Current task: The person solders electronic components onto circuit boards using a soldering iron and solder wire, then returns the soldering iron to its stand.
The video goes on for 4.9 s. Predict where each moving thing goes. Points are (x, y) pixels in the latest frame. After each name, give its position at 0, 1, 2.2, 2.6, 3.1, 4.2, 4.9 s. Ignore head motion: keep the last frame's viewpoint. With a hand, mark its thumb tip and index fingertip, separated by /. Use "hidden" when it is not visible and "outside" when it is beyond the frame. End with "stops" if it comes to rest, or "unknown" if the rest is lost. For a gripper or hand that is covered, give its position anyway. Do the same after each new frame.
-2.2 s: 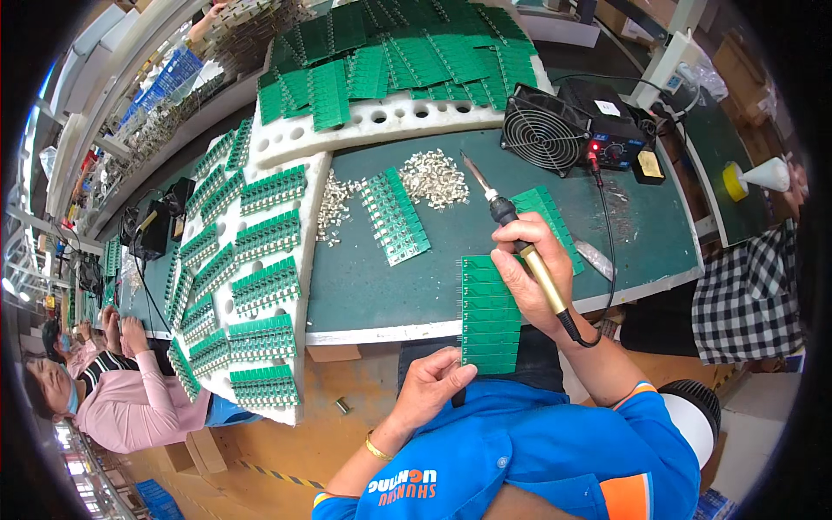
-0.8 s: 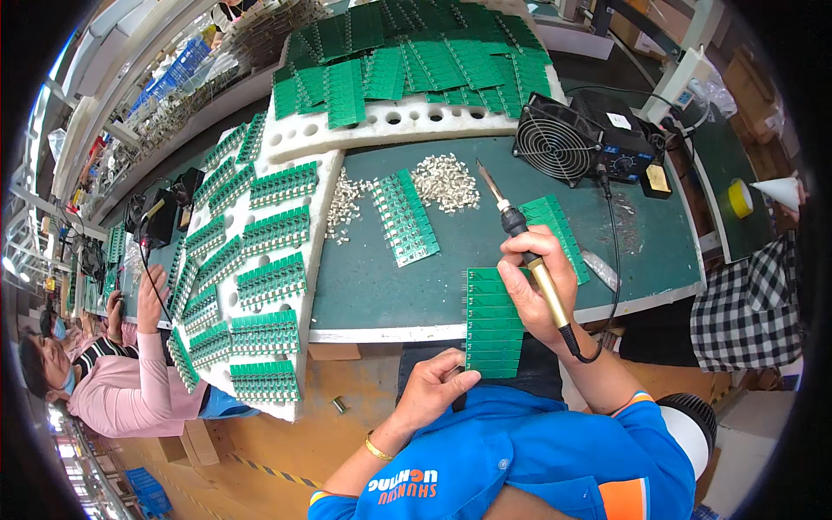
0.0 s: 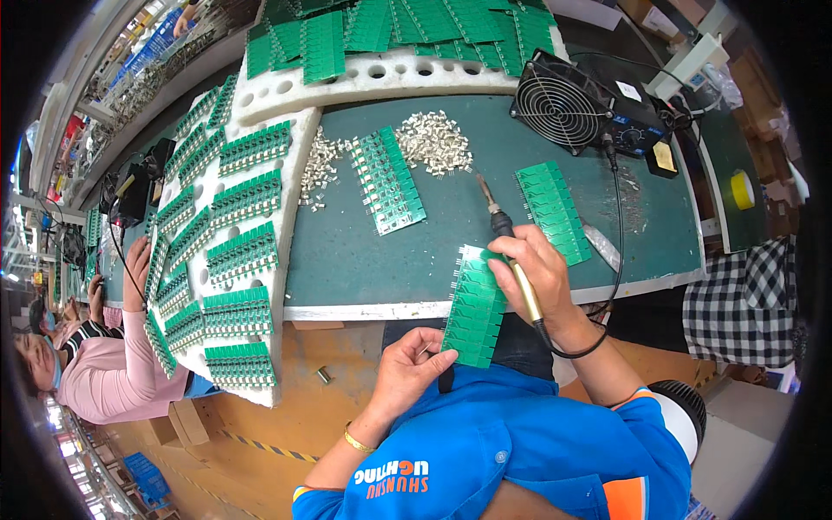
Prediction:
soldering iron with gold handle: (508, 247) (568, 263) (559, 260) (559, 259) hidden (545, 294) (521, 295)
green circuit board panel: (476, 307) (478, 306) (478, 306) (478, 306) (478, 306) (481, 304) (488, 280)
short piece of solder wire: hidden (443, 270) (462, 255) (462, 256) hidden hidden hidden
left hand: (456, 353)/(451, 339) (431, 272)/(429, 271) (455, 258)/(452, 239) (455, 257)/(453, 238) (455, 258)/(453, 238) (437, 359)/(438, 343) (471, 340)/(473, 332)
right hand: (498, 261)/(497, 244) (578, 249)/(562, 253) (555, 246)/(546, 251) (554, 245)/(546, 250) unknown

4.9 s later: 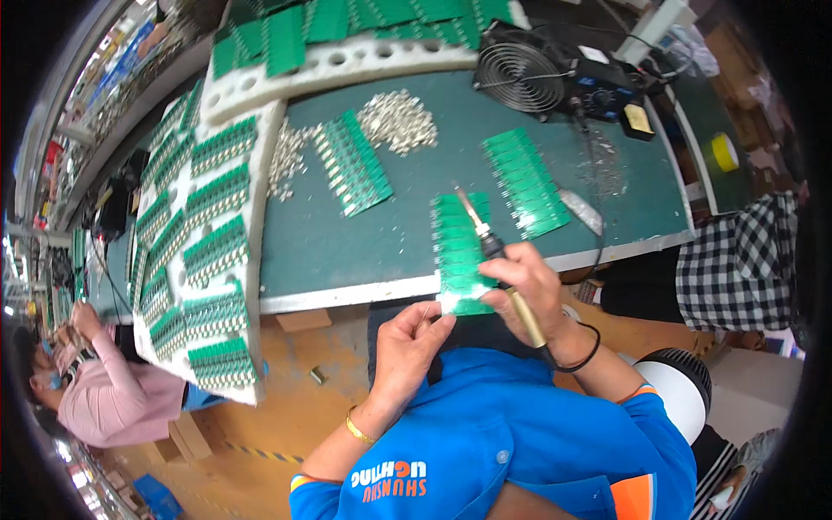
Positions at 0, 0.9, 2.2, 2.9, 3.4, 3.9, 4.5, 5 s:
soldering iron with gold handle: (499, 264) (478, 255) (494, 259) (492, 264) (496, 256) (493, 256) (503, 259) (512, 262)
green circuit board panel: (464, 253) (467, 220) (473, 237) (469, 239) (470, 238) (468, 235) (471, 239) (474, 244)
green circuit board panel with connectors: (352, 162) (352, 162) (333, 154) (335, 162) stops
left hand: (452, 318)/(455, 309) (436, 294)/(434, 292) (378, 197)/(373, 184) (402, 160)/(400, 153) (417, 153)/(414, 146) (412, 152)/(412, 146) (447, 306)/(443, 296) (455, 296)/(451, 288)
right hand: (477, 298)/(487, 264) (453, 297)/(474, 270) (463, 310)/(482, 271) (464, 310)/(482, 275) (464, 310)/(482, 271) (458, 307)/(484, 270) (465, 310)/(490, 272) (468, 317)/(497, 278)

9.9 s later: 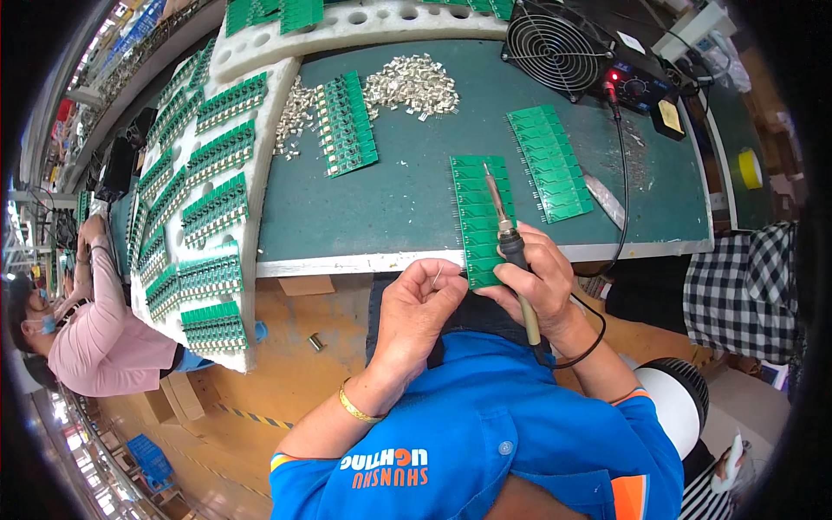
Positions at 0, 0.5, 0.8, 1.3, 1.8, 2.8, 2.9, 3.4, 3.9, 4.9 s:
soldering iron with gold handle: (514, 252) (506, 250) (502, 251) (472, 242) (498, 246) (563, 307) (567, 331) (556, 333) stops
short piece of solder wire: (437, 276) (444, 270) (441, 270) (434, 270) (453, 278) (442, 285) stops
left hand: (462, 281)/(457, 270) (463, 281)/(455, 259) (462, 281)/(447, 252) (459, 279)/(434, 258) (462, 277)/(443, 266) (456, 284)/(451, 278) (455, 282)/(452, 278) (455, 284)/(451, 279) (456, 283)/(451, 277) (462, 282)/(460, 281)
right hand: (478, 288)/(498, 266) (479, 286)/(495, 268) (478, 284)/(493, 268) (457, 280)/(457, 257) (477, 273)/(486, 261) (578, 356)/(561, 303) (571, 357)/(557, 322) (555, 345)/(542, 322) stops

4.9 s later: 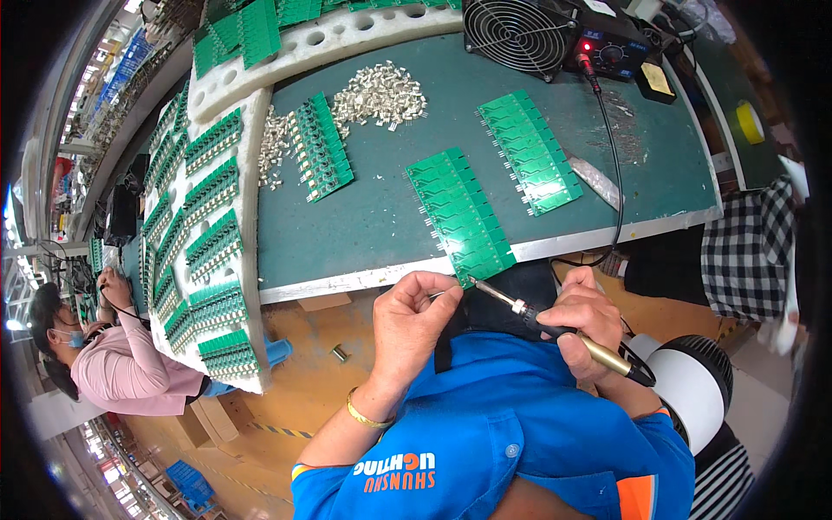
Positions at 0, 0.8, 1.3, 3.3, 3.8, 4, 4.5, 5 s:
soldering iron with gold handle: (556, 330) (551, 327) (551, 321) (573, 317) (574, 299) (571, 295) (566, 260) (509, 252)
left hand: (456, 287)/(455, 285) (454, 287)/(451, 284) (455, 285)/(452, 284) (452, 294)/(450, 297) (448, 296)/(445, 295) (448, 289)/(444, 287) (452, 297)/(445, 300) (473, 288)/(479, 271)
right hand: (553, 342)/(545, 320) (547, 338)/(538, 318) (547, 334)/(539, 312) (576, 340)/(573, 326) (578, 319)/(572, 317) (577, 313)/(571, 313) (582, 300)/(569, 268) (494, 309)/(498, 266)

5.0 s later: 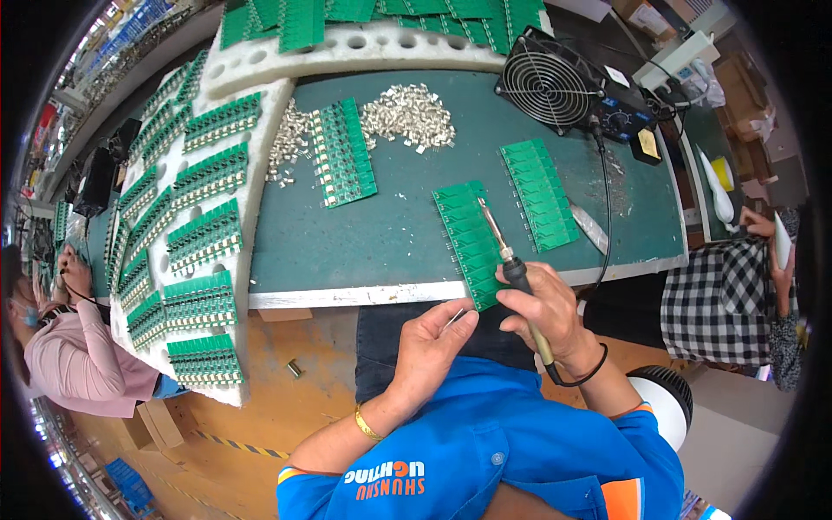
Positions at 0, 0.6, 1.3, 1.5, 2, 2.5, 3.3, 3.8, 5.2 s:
soldering iron with gold handle: (519, 282) (523, 283) (528, 263) (533, 264) (536, 264) (537, 265) (535, 264) (545, 259) (703, 215)
green circuit board panel: (473, 244) (473, 243) (469, 246) (472, 246) (472, 248) (476, 251) (473, 237) (491, 240) (472, 237)
right hand: (501, 332)/(507, 293) (499, 326)/(510, 293) (498, 285)/(516, 274) (501, 285)/(520, 275) (503, 285)/(524, 275) (505, 288)/(528, 276) (507, 287)/(534, 273) (510, 283)/(539, 269) (714, 208)/(699, 193)

